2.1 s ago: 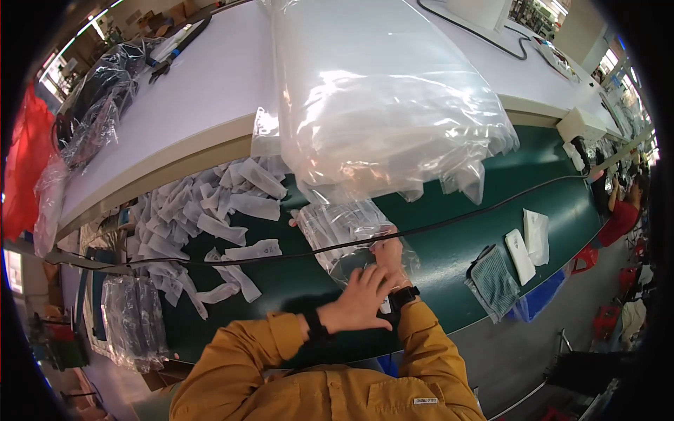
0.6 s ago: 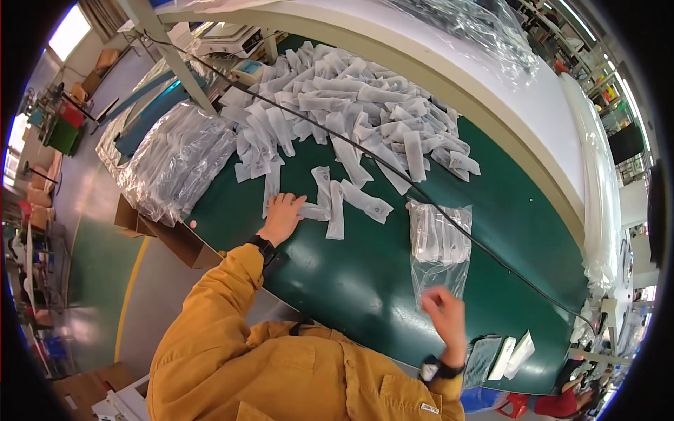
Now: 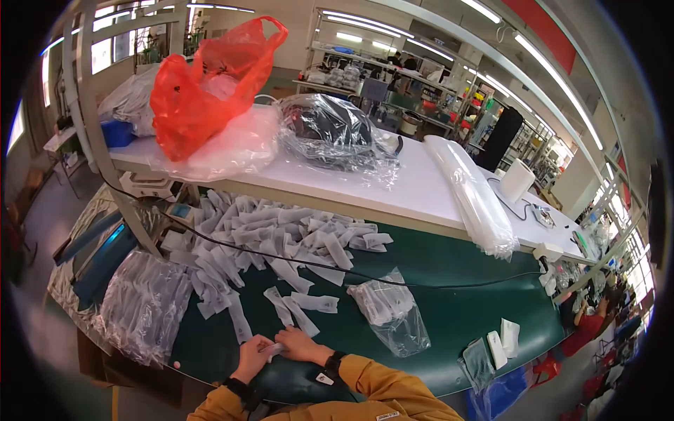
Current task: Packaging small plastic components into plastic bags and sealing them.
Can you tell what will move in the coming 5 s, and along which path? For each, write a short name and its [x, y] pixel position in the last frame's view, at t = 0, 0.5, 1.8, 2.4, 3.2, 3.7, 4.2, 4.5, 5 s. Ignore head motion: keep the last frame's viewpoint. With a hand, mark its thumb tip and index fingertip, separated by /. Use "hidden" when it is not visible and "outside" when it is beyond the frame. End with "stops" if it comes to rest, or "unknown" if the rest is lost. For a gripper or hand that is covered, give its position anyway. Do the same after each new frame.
component in frosted sleeve: [274, 349] [274, 349] [268, 379] [290, 380] hidden hidden hidden hidden hidden
component in frosted sleeve: [301, 316] [301, 316] [299, 311] [291, 353] [298, 364] hidden hidden hidden hidden
component in frosted sleeve: [315, 303] [315, 303] [315, 303] [315, 303] [310, 301] [304, 361] [303, 363] [306, 365] hidden
component in frosted sleeve: [278, 305] [278, 305] [278, 305] [278, 305] [278, 305] [278, 305] [293, 306] [299, 340] [292, 353]
left hand: [273, 349]/[269, 346] [272, 344]/[267, 339] [272, 376]/[271, 371] [293, 386]/[295, 379] [301, 376]/[303, 366] [306, 378]/[309, 366] [309, 380]/[310, 361] stops
right hand: [281, 351]/[278, 342] [271, 357]/[268, 349] [313, 321]/[309, 316] [287, 345]/[290, 339] [326, 305]/[326, 298] [312, 346]/[302, 339] [296, 301]/[294, 297] [290, 329]/[290, 324] [309, 360]/[308, 351]

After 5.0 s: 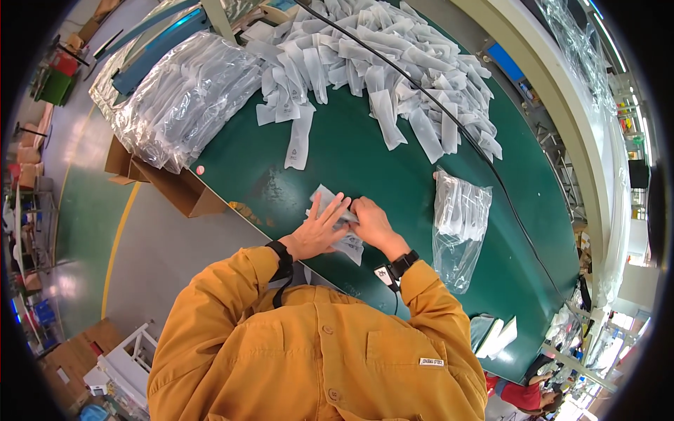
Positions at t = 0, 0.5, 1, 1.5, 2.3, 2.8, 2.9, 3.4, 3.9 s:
component in frosted sleeve: [336, 206] [327, 228] [331, 224] [332, 221] [331, 218] [330, 218] [330, 218] [336, 222] hidden
component in frosted sleeve: [299, 137] [298, 135] [339, 151] [351, 183] [344, 195] [360, 187] [373, 188] [345, 192] [340, 213]
left hand: [334, 246]/[348, 223] [329, 254]/[336, 233] [324, 251]/[338, 222] [322, 250]/[340, 222] [327, 247]/[338, 214] [325, 246]/[338, 215] [324, 246]/[339, 216] [326, 250]/[342, 222] [324, 247]/[345, 219]
right hand: [349, 223]/[354, 212] [289, 157]/[303, 143] [336, 166]/[336, 157] [357, 205]/[361, 191] [341, 169]/[345, 169] [354, 172]/[354, 170] [358, 170]/[358, 169] [351, 201]/[358, 187] [342, 233]/[348, 210]

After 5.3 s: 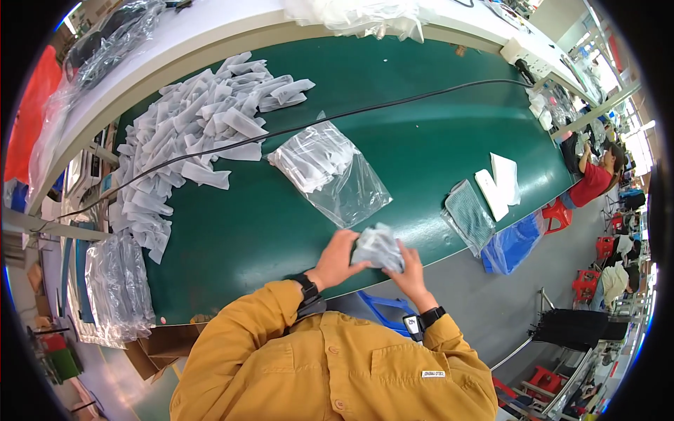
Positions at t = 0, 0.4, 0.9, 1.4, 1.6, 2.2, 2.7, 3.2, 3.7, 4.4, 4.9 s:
component in frosted sleeve: [378, 248] [346, 203] hidden hidden hidden hidden hidden hidden hidden hidden hidden
component in frosted sleeve: hidden hidden hidden hidden hidden hidden hidden hidden [241, 226] [262, 281] [259, 278]
component in frosted sleeve: hidden hidden hidden hidden hidden hidden [261, 244] [261, 244] [261, 244] [261, 244] [260, 259]
left hand: [361, 265]/[356, 233] [338, 223]/[333, 228] [347, 239]/[342, 244] [276, 235]/[264, 220] [264, 236]/[248, 213] [273, 240]/[251, 214] [235, 240]/[214, 229] [237, 247]/[228, 245] [225, 270]/[224, 269] [270, 286]/[268, 278] [260, 277]/[259, 271]
right hand: [385, 271]/[396, 240] [351, 224]/[365, 196] [351, 198]/[367, 169] [391, 165]/[397, 155] [298, 133]/[301, 110] [257, 114]/[268, 105] [221, 200]/[227, 185] [246, 242]/[237, 237] [240, 233]/[240, 230] [281, 283]/[273, 271] [273, 258]/[266, 247]

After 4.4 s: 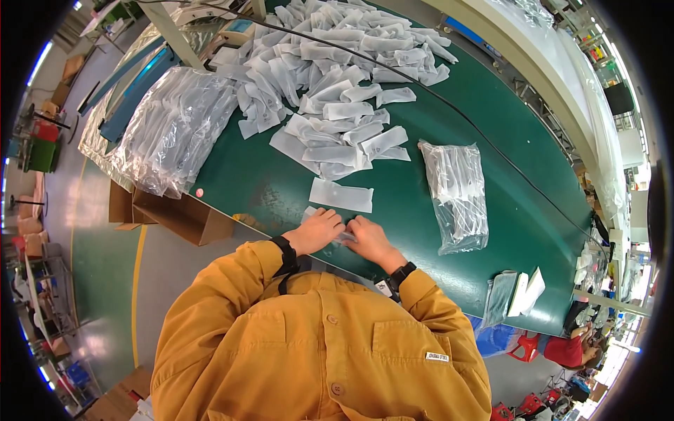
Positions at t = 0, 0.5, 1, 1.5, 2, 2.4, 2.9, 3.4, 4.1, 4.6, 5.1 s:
component in frosted sleeve: [341, 195] [333, 205] [339, 222] [341, 233] hidden hidden hidden hidden hidden hidden hidden
component in frosted sleeve: hidden hidden [346, 167] [347, 195] [336, 207] [341, 216] [342, 218] [343, 223] hidden hidden hidden
component in frosted sleeve: [384, 141] [384, 141] [384, 141] [384, 141] [384, 141] [383, 140] [390, 169] [349, 200] [348, 219] [348, 219] hidden
component in frosted sleeve: hidden hidden hidden [345, 167] [345, 167] [345, 167] [345, 167] [345, 167] [340, 167] [356, 184] [345, 202]
left hand: [333, 237]/[339, 229] [338, 224]/[341, 219] [332, 228]/[345, 218] [331, 235]/[347, 227] [337, 233]/[352, 229] [335, 236]/[347, 233] [332, 233]/[351, 220] [330, 237]/[351, 222] [331, 246]/[348, 225] [332, 247]/[349, 224] [332, 247]/[355, 219]
right hand: [346, 241]/[349, 227] [354, 216]/[357, 203] [359, 160]/[365, 157] [346, 198]/[351, 187] [353, 224]/[353, 208] [376, 145]/[391, 141] [384, 170]/[385, 165] [341, 192]/[345, 182] [350, 186]/[347, 171] [358, 190]/[357, 179] [350, 195]/[353, 182]

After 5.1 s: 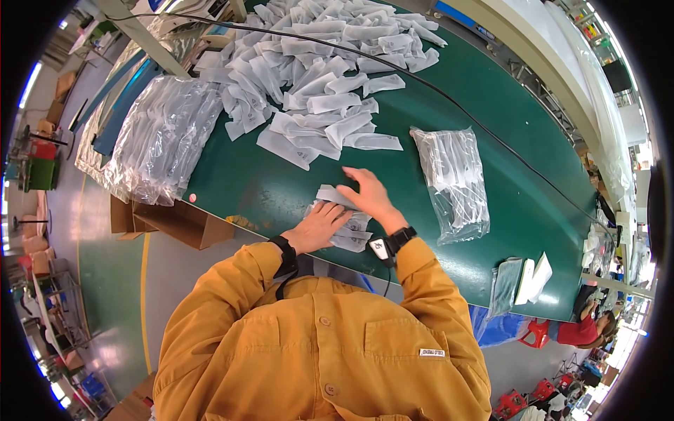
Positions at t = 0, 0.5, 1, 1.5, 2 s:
component in frosted sleeve: [338, 197] [344, 198] [346, 201] [341, 211] [457, 268]
left hand: [329, 243]/[349, 213] [329, 238]/[352, 210] [339, 236]/[353, 198] [338, 208]/[347, 194] [431, 240]/[435, 228]
right hand: [342, 189]/[346, 176] [360, 212]/[362, 201] [337, 243]/[358, 200] [338, 234]/[342, 201] [446, 289]/[450, 272]

